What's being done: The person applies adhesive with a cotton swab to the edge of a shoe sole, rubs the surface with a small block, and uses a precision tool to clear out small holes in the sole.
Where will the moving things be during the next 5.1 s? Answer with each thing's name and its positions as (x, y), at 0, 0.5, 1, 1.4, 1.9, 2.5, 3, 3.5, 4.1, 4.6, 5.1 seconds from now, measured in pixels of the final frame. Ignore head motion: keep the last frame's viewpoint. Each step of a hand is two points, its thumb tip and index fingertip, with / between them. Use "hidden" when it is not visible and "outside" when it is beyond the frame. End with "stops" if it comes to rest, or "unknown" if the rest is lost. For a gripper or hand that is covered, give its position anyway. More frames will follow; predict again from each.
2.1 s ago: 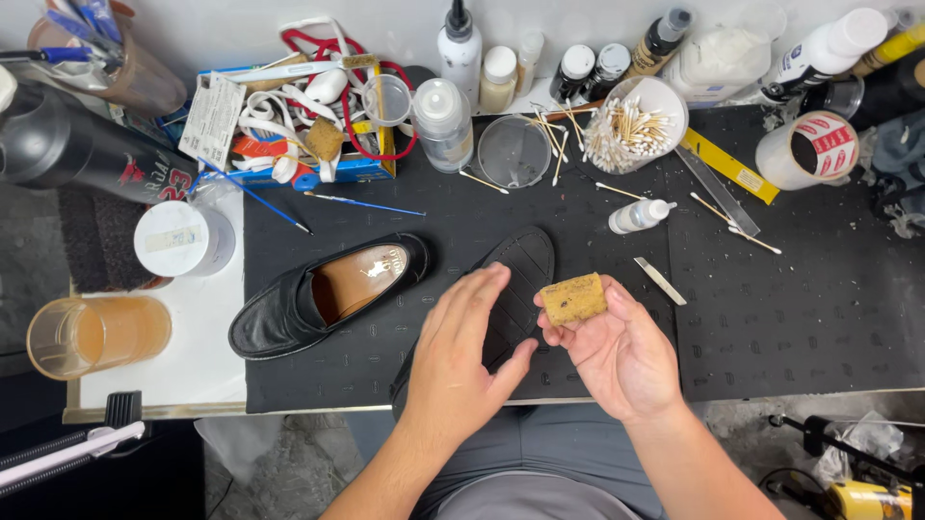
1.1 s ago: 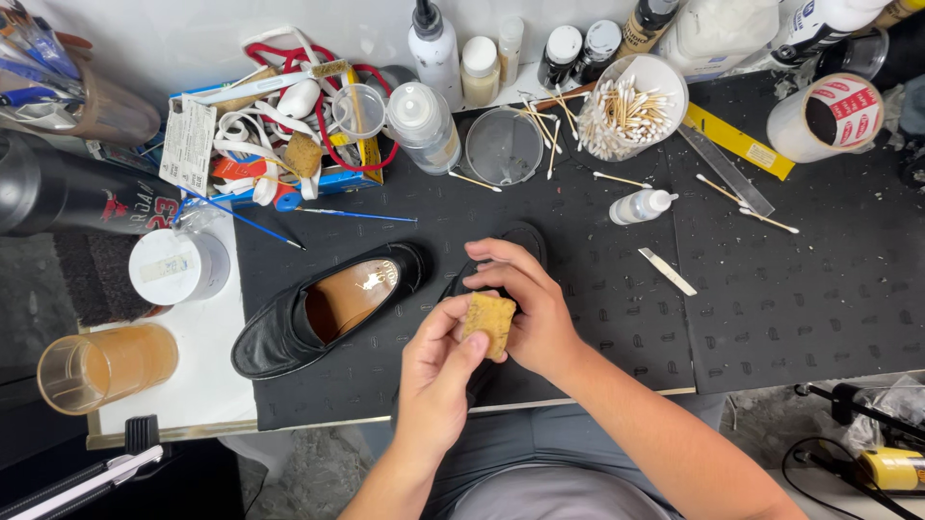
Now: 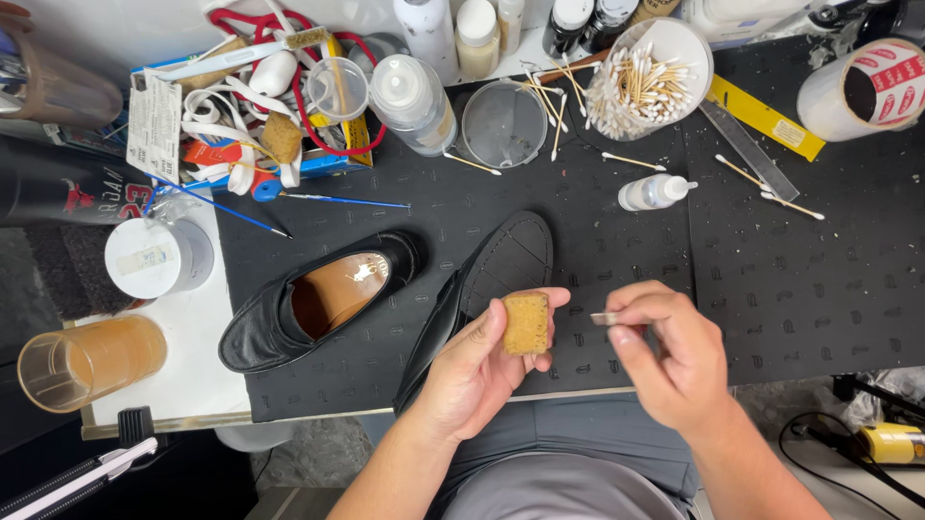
small tan rubber block: (526, 324) (532, 327) (538, 326) (558, 341) (551, 336) (555, 334) (555, 329) (549, 335) (552, 339) (562, 336) (534, 329)
small blade with white wrapped handle: (614, 318) (575, 310) (592, 293) (603, 283) (588, 312) (581, 311) (582, 309) (585, 324) hidden hidden (705, 300)
left hand: (492, 299)/(559, 295) (498, 300)/(562, 298) (517, 310)/(565, 299) (544, 330)/(580, 324) (538, 326)/(564, 334) (546, 330)/(563, 327) (545, 330)/(564, 322) (536, 326)/(568, 329) (541, 329)/(566, 333) (557, 337)/(570, 340) (525, 332)/(542, 316)
right hand: (617, 327)/(624, 320) (571, 325)/(567, 301) (570, 321)/(561, 298) (597, 296)/(592, 275) (581, 332)/(573, 301) (581, 324)/(571, 307) (581, 321)/(576, 299) (578, 337)/(578, 311) (581, 336)/(574, 316) (585, 317)/(581, 307) (678, 271)/(675, 264)

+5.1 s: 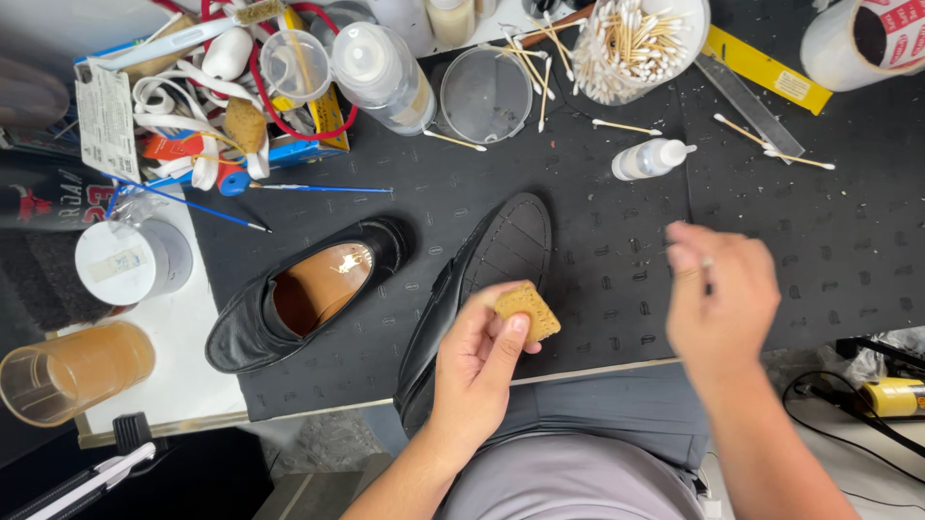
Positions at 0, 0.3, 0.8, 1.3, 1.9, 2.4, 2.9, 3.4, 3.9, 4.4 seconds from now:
small tan rubber block: (528, 312) (540, 316) (553, 233) (484, 229) (520, 191) (470, 275) (475, 236) (499, 268) (503, 287) (498, 267)
small blade with white wrapped handle: (707, 273) (735, 215) stops
left hand: (518, 316)/(535, 298) (528, 323)/(514, 290) (509, 361)/(477, 296) (492, 357)/(424, 283) (491, 354)/(423, 291) (490, 353)/(425, 289) (491, 353)/(427, 288) (478, 357)/(460, 269) (489, 359)/(461, 269) (490, 361)/(464, 269)
right hand: (679, 243)/(676, 236) (647, 276)/(672, 253) (530, 270)/(551, 230) (480, 269)/(469, 236) (514, 231)/(503, 201) (466, 310)/(456, 284) (476, 271)/(465, 251) (501, 295)/(489, 276) (510, 314)/(492, 301) (501, 295)/(482, 280)

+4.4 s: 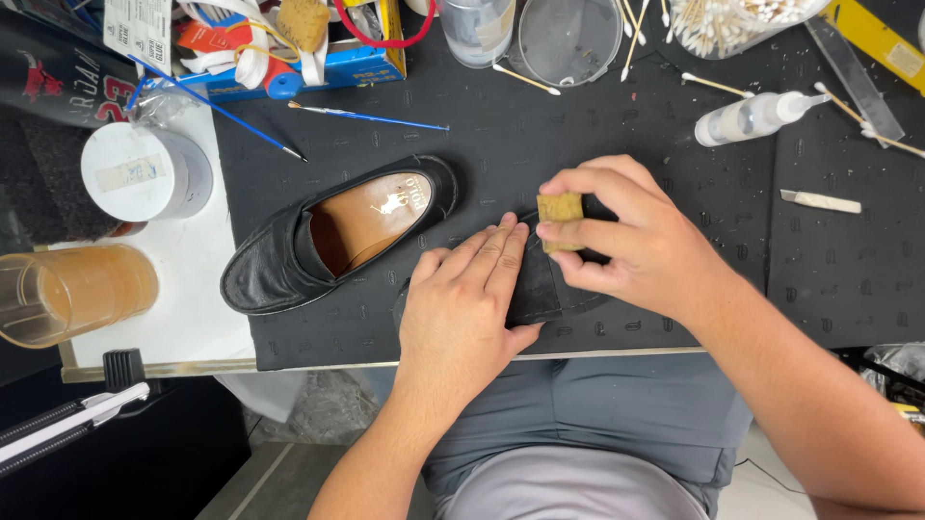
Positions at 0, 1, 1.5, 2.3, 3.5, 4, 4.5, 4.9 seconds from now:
small tan rubber block: (561, 222) (554, 250) (568, 289) (576, 265) (668, 292) (651, 257) (614, 219) (600, 233)
black leather loafer: (532, 269) (529, 268) (536, 266) (534, 270) (538, 269) (534, 272) (512, 251) (521, 254)
left hand: (529, 329)/(518, 223) (527, 331)/(515, 224) (529, 326)/(519, 225) (530, 323)/(518, 225) (541, 329)/(567, 230) (567, 341)/(568, 279) (539, 300)/(498, 197) (552, 308)/(494, 194)
right hand: (556, 256)/(543, 234) (548, 274)/(546, 258) (564, 309)/(559, 294) (568, 289)/(565, 277) (661, 309)/(678, 261) (650, 273)/(663, 233) (595, 237)/(618, 190) (580, 249)/(587, 219)

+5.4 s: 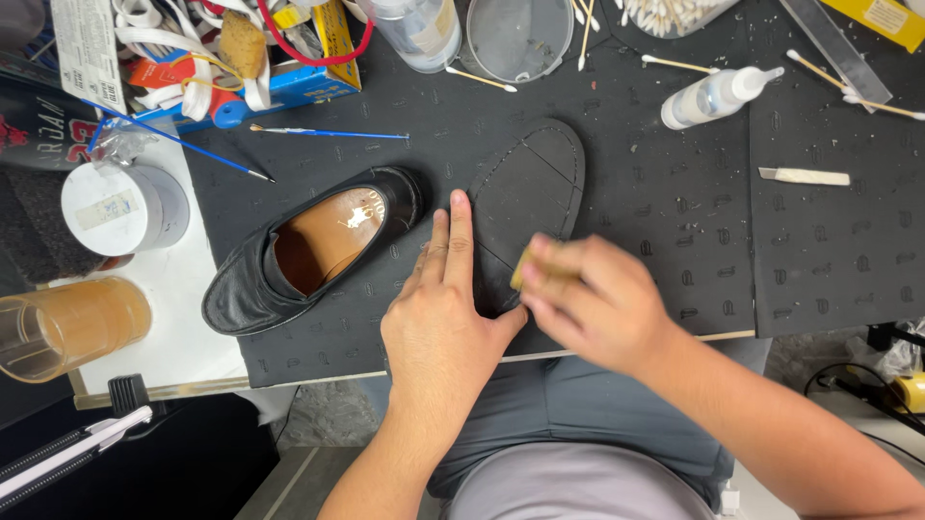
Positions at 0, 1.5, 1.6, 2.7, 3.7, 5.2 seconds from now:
small tan rubber block: (530, 269) (570, 245) (561, 253) (558, 277) (578, 306) (585, 274)
left hand: (523, 309)/(452, 190) (519, 308)/(447, 190) (518, 308)/(446, 189) (535, 283)/(521, 278) (549, 294)/(516, 295) (512, 364)/(516, 355)
right hand: (537, 280)/(538, 258) (580, 241)/(576, 230) (568, 261)/(574, 237) (569, 302)/(566, 276) (557, 301)/(564, 270) (625, 281)/(579, 256)

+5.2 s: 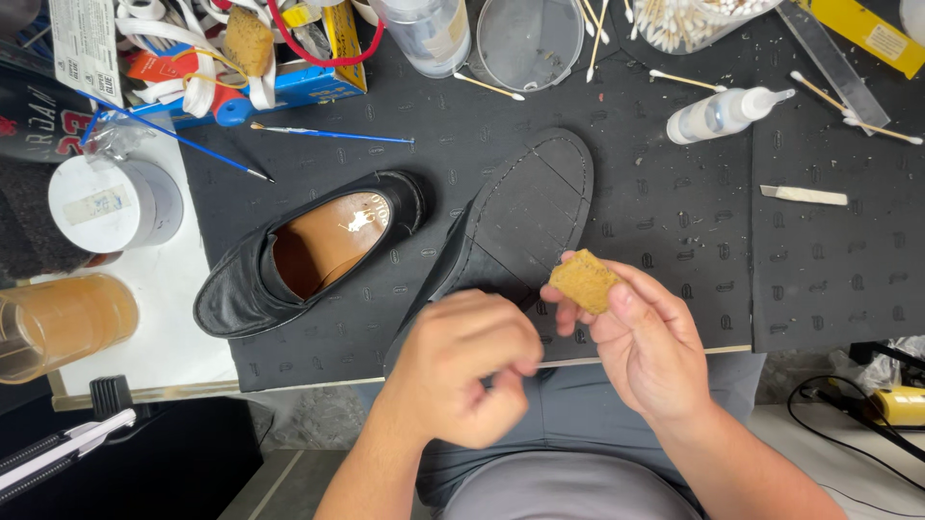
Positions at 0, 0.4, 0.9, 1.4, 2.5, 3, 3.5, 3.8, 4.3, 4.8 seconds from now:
small tan rubber block: (585, 282) (597, 289) (521, 301) (532, 288) (532, 290) (528, 287) (524, 285) (530, 291) (527, 286) (602, 248)
small blade with white wrapped handle: (804, 195) (804, 195) (804, 195) (770, 222) (596, 287) (577, 279) (609, 242) (627, 222) (776, 221) (776, 221)
left hand: (512, 371)/(517, 362) (544, 323)/(537, 306) (515, 293)/(528, 265) (554, 311)/(537, 255) (556, 312)/(542, 266) (551, 303)/(532, 265) (549, 302)/(528, 280) (549, 307)/(522, 280) (515, 293)/(505, 282) (524, 296)/(507, 276)
right hand: (626, 290)/(580, 263) (613, 314)/(595, 279) (699, 247)/(701, 235) (743, 214)/(770, 220) (583, 297)/(570, 271) (568, 289)/(562, 261) (561, 271)/(555, 245) (624, 230)/(625, 208) (741, 218)/(759, 206) (591, 257)/(627, 243)

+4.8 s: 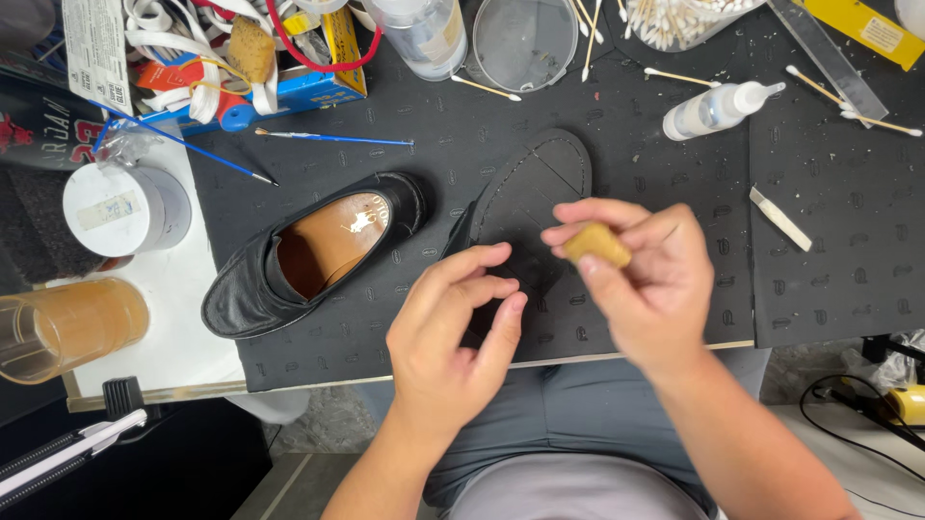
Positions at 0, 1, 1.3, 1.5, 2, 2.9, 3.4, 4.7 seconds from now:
small tan rubber block: (597, 247) (512, 210) (515, 214) (511, 232) (519, 189) (521, 238) (546, 201) (538, 213)
left hand: (520, 297)/(503, 278) (533, 322)/(460, 243) (533, 324)/(461, 242) (532, 322)/(460, 243) (531, 323)/(456, 243) (530, 321)/(455, 238) (532, 324)/(458, 242) (527, 333)/(460, 241)
right hand: (586, 257)/(621, 241) (520, 223)/(523, 203) (514, 234)/(505, 215) (503, 252)/(494, 232) (509, 222)/(500, 200) (527, 261)/(518, 240) (551, 216)/(551, 197) (538, 236)/(534, 209)

